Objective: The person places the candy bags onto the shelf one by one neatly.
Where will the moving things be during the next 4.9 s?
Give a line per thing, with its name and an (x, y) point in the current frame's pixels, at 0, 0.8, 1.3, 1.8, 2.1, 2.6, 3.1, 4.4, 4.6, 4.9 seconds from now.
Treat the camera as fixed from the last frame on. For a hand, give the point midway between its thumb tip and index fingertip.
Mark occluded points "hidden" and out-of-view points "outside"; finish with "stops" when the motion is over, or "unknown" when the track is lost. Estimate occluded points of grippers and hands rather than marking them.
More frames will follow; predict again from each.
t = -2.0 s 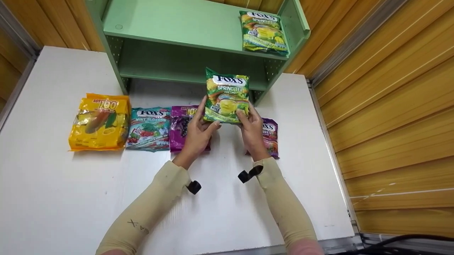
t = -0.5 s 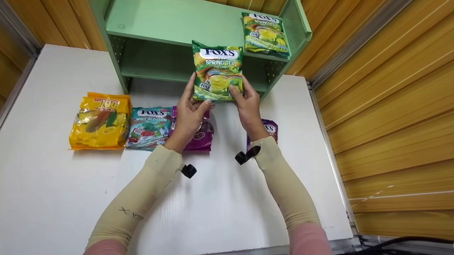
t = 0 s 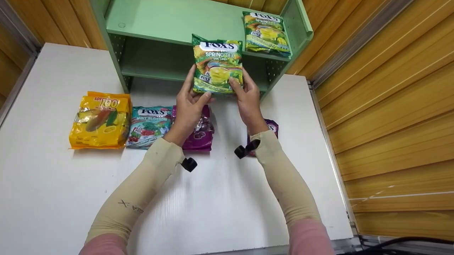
green Fox's Spring Tea candy bag: (218, 64) (217, 58) (218, 54) (218, 48) (218, 45) (217, 41) (218, 37) (218, 31) stops
left hand: (204, 81) (203, 73) (204, 66) (205, 59) (205, 56) (204, 50) stops
right hand: (239, 73) (237, 72) (238, 66) (238, 62) (239, 59) (237, 53) (238, 51) (239, 43) stops

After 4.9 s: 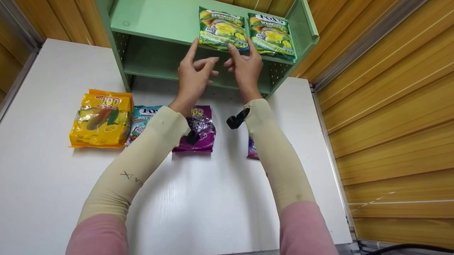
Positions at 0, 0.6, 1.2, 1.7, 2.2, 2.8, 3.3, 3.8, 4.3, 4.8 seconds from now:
left hand: (208, 50) (210, 49) (209, 49) (209, 56) (204, 67) (198, 78) (188, 84) (183, 91) (178, 100) (175, 111)
right hand: (244, 41) (243, 39) (245, 40) (247, 42) (240, 65) (235, 84) (236, 93) (237, 100) (235, 106) (230, 115)

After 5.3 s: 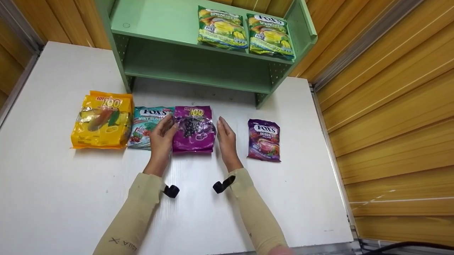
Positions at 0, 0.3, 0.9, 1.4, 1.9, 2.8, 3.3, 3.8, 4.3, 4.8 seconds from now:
purple Lot 100 candy bag: (194, 129) (194, 129) (194, 129) (194, 129) (195, 129) (197, 128) (198, 129) (199, 126) (198, 122) (198, 117)
left hand: (177, 122) (177, 124) (180, 129) (182, 131) (184, 130) (187, 133) (187, 133) (187, 131) (186, 126) (186, 122)
right hand: (224, 122) (222, 125) (214, 132) (211, 132) (214, 133) (218, 133) (215, 134) (216, 131) (215, 127) (217, 122)

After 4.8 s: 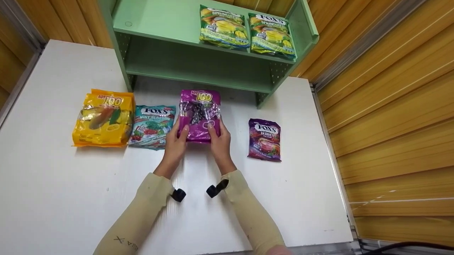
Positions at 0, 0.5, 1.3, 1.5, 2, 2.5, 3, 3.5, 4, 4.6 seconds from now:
purple Lot 100 candy bag: (199, 115) (200, 112) (204, 102) (204, 100) (205, 96) (206, 94) (206, 92) (205, 88) (204, 84) (202, 82)
left hand: (187, 120) (188, 118) (191, 107) (191, 105) (192, 101) (192, 98) unknown
right hand: (218, 121) (219, 118) (222, 108) (222, 106) (223, 102) (227, 101) (224, 109) (221, 108) (219, 103) (219, 100)

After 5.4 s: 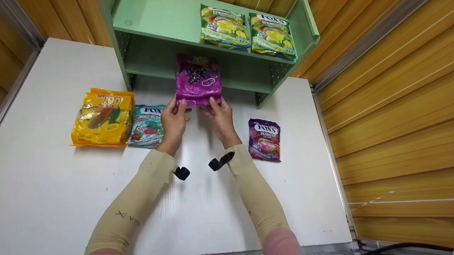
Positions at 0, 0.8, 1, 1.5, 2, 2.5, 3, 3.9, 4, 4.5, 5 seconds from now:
purple Lot 100 candy bag: (199, 79) (187, 76) (185, 75) (178, 74) (173, 74) (168, 73) (165, 72) (163, 66) (162, 66) (160, 63) (160, 61)
left hand: (184, 98) (174, 95) (171, 94) (164, 94) (159, 93) (156, 94) (153, 93) (152, 89) (152, 88) (146, 84) (150, 83)
right hand: (215, 97) (205, 93) (202, 93) (196, 91) (193, 89) (191, 89) (188, 88) (184, 88) (183, 88) (181, 87) (181, 84)

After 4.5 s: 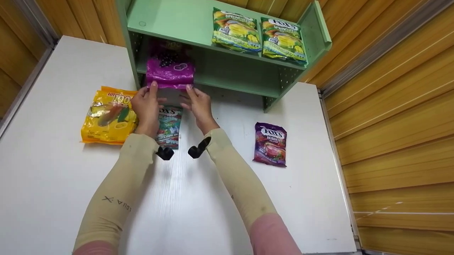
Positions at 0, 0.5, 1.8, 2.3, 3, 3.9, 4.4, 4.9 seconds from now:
teal Fox's Mint Blossom candy bag: (164, 127) (164, 127) (164, 127) (164, 127) (164, 127) (164, 127) (170, 127) (179, 127)
left hand: (156, 84) (160, 83) (158, 75) (159, 76) (162, 100) (160, 111) (166, 114) (174, 115)
right hand: (190, 88) (190, 86) (186, 83) (186, 81) (186, 98) (187, 117) (190, 118) (198, 119)

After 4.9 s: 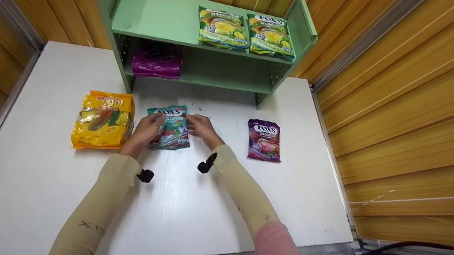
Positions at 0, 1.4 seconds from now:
teal Fox's Mint Blossom candy bag: (169, 127) (188, 126)
left hand: (166, 116) (177, 120)
right hand: (190, 119) (213, 125)

